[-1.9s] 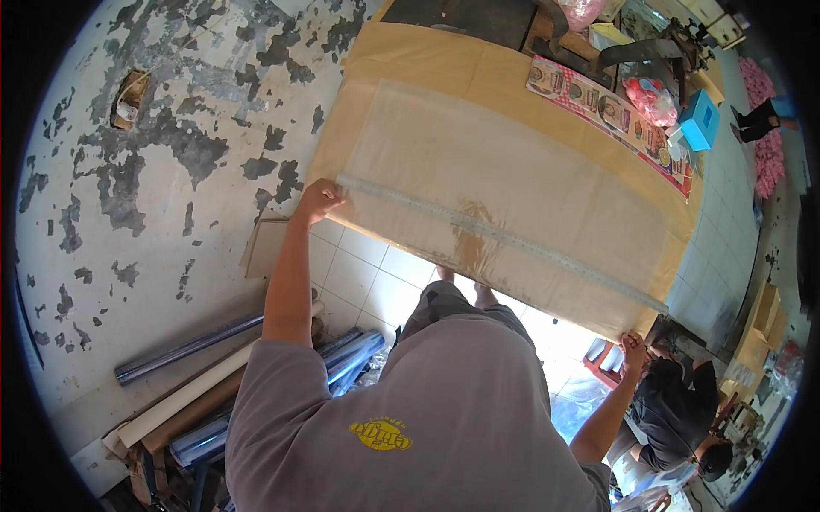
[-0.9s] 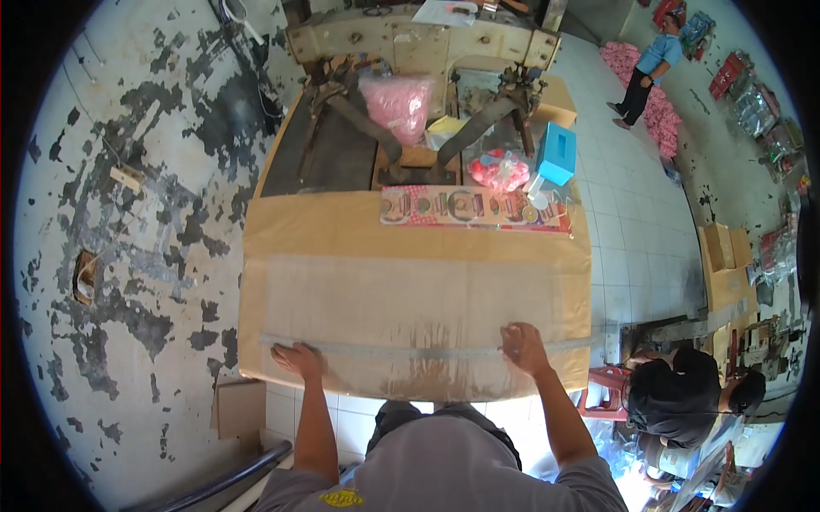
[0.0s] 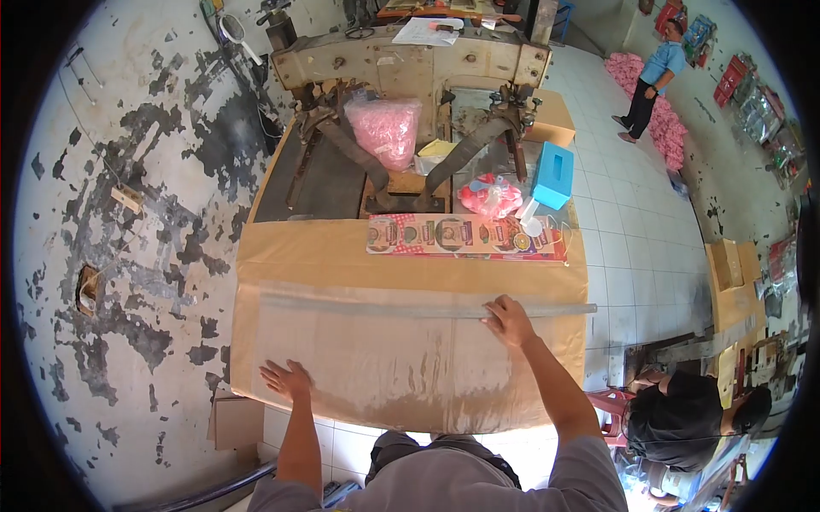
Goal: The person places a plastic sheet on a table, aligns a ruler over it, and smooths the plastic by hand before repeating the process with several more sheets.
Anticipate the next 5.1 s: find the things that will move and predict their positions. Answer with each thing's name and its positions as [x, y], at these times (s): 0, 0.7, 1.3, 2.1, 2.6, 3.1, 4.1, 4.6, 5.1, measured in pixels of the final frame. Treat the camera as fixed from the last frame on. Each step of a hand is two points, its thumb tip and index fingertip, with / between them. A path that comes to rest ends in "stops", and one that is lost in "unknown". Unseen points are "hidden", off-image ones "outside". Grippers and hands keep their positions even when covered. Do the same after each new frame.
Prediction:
long metal ruler: [433, 311] [425, 301] [446, 315] [450, 312] [448, 310] [443, 306] [426, 260] stops
left hand: [288, 363]/[266, 363] [302, 300]/[277, 297] [310, 297]/[288, 294] [311, 295]/[283, 291] [310, 296]/[282, 292] [308, 297]/[279, 296] [312, 298]/[281, 285] [305, 303]/[278, 285] [289, 381]/[267, 365]
right hand: [487, 322]/[488, 308] [478, 308]/[481, 293] [497, 310]/[501, 295] [505, 311]/[514, 295] [504, 312]/[515, 295] [503, 311]/[510, 298] [546, 365]/[563, 355] [543, 362]/[544, 360] [561, 361]/[562, 360]

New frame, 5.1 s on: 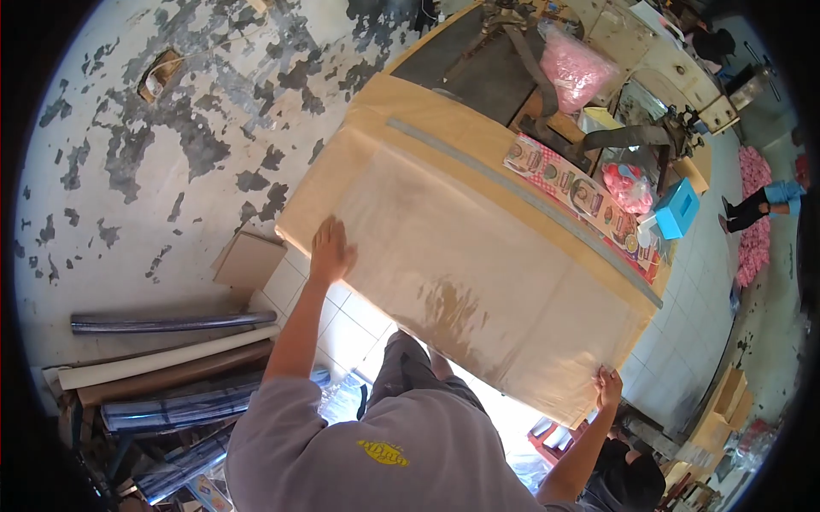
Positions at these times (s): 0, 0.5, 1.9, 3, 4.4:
stack of clear plastic sheets: [487, 275] [542, 321] hidden [389, 239] [491, 300]
left hand: [355, 246]/[340, 218] [397, 314]/[385, 258] unknown
right hand: [603, 368]/[603, 368] [696, 414]/[698, 408] unknown

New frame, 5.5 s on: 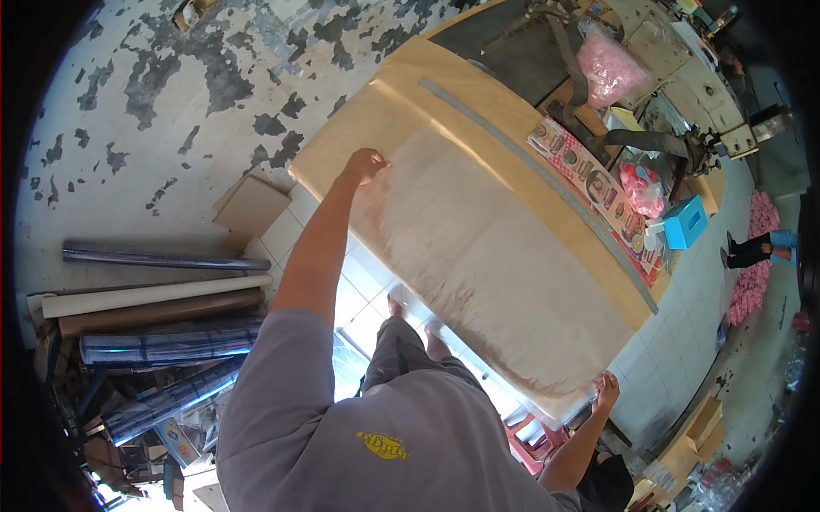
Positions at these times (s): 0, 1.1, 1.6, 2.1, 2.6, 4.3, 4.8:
stack of clear plastic sheets: [493, 275] [493, 266] [490, 265] [492, 260] [493, 260] [621, 357] [575, 109]
left hand: [390, 164]/[380, 165] [413, 160]/[424, 134] [416, 160]/[425, 133] [418, 144]/[419, 120] [419, 132]/[418, 119] [434, 310]/[444, 269] [440, 318]/[438, 303]

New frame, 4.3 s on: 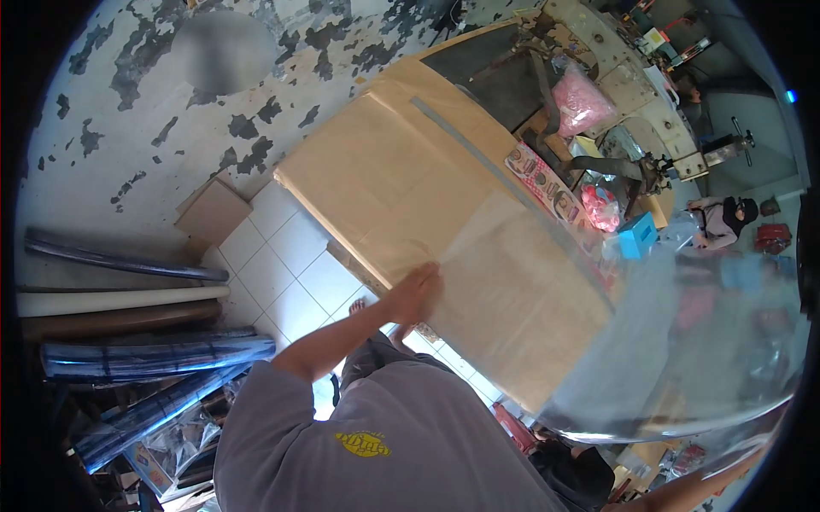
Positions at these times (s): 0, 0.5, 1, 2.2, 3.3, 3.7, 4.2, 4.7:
stack of clear plastic sheets: [609, 333] [603, 152] [369, 150] [457, 224] [477, 242] [477, 252] [490, 259] [493, 258]
left hand: [428, 313]/[439, 275] [435, 320]/[434, 306] [424, 297]/[417, 299] [330, 207]/[317, 209] [357, 192]/[345, 192] [329, 193]/[306, 187] [347, 147]/[341, 135] [353, 153]/[348, 138]

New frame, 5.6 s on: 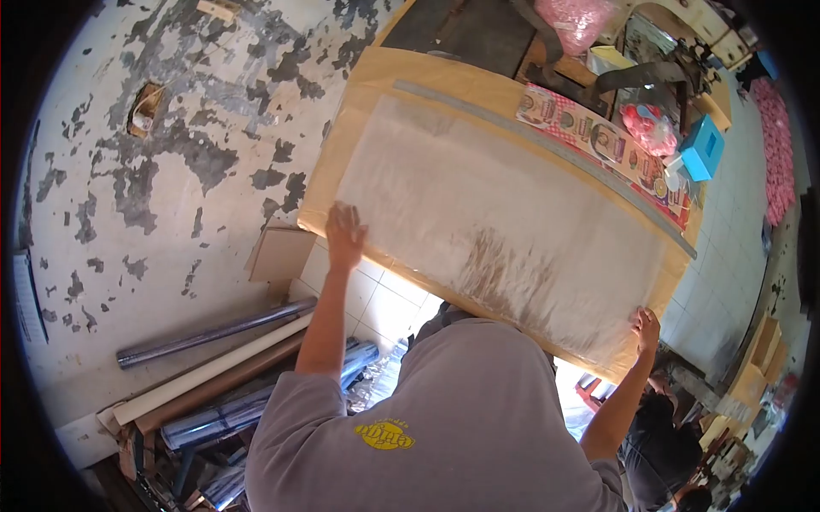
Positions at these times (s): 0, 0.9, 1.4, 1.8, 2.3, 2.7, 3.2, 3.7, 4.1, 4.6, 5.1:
stack of clear plastic sheets: [510, 230] [510, 224] [549, 246] [625, 296] [625, 296] [626, 302] [670, 327] [471, 215] [408, 188] [428, 189] [516, 229]
left hand: [361, 228]/[348, 207] [372, 222]/[355, 201] [396, 243]/[373, 216] [430, 285]/[424, 249] [422, 284]/[422, 262] [423, 284]/[424, 264] [482, 286]/[491, 269] unknown
right hand: [640, 309]/[639, 310] [639, 309]/[638, 309] [712, 336]/[712, 333] unknown

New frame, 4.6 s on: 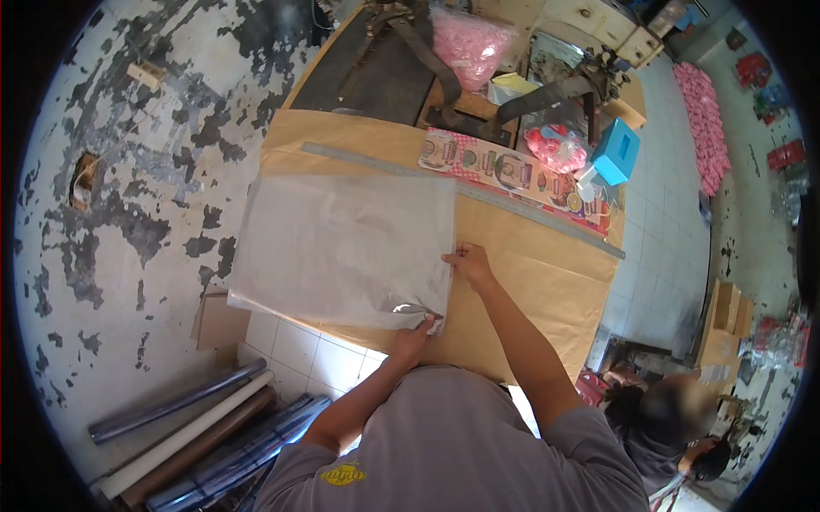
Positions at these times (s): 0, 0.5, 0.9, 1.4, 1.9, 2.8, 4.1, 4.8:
stack of clear plastic sheets: [340, 250] [430, 273] [455, 270] [455, 271] [443, 275] [432, 272] [460, 290] [469, 292]
left hand: [431, 327]/[426, 328] [297, 288]/[295, 289] [297, 278]/[277, 282] [298, 280]/[281, 284] [266, 269]/[244, 267] [272, 271]/[262, 273] [278, 275]/[269, 254] [286, 279]/[268, 257]
right hand: [443, 258]/[446, 254] [561, 317]/[563, 314] [582, 319]/[594, 311] [582, 321]/[590, 311] [574, 317]/[584, 313] [576, 316]/[579, 316] [578, 315]/[583, 310] [595, 301]/[601, 298]

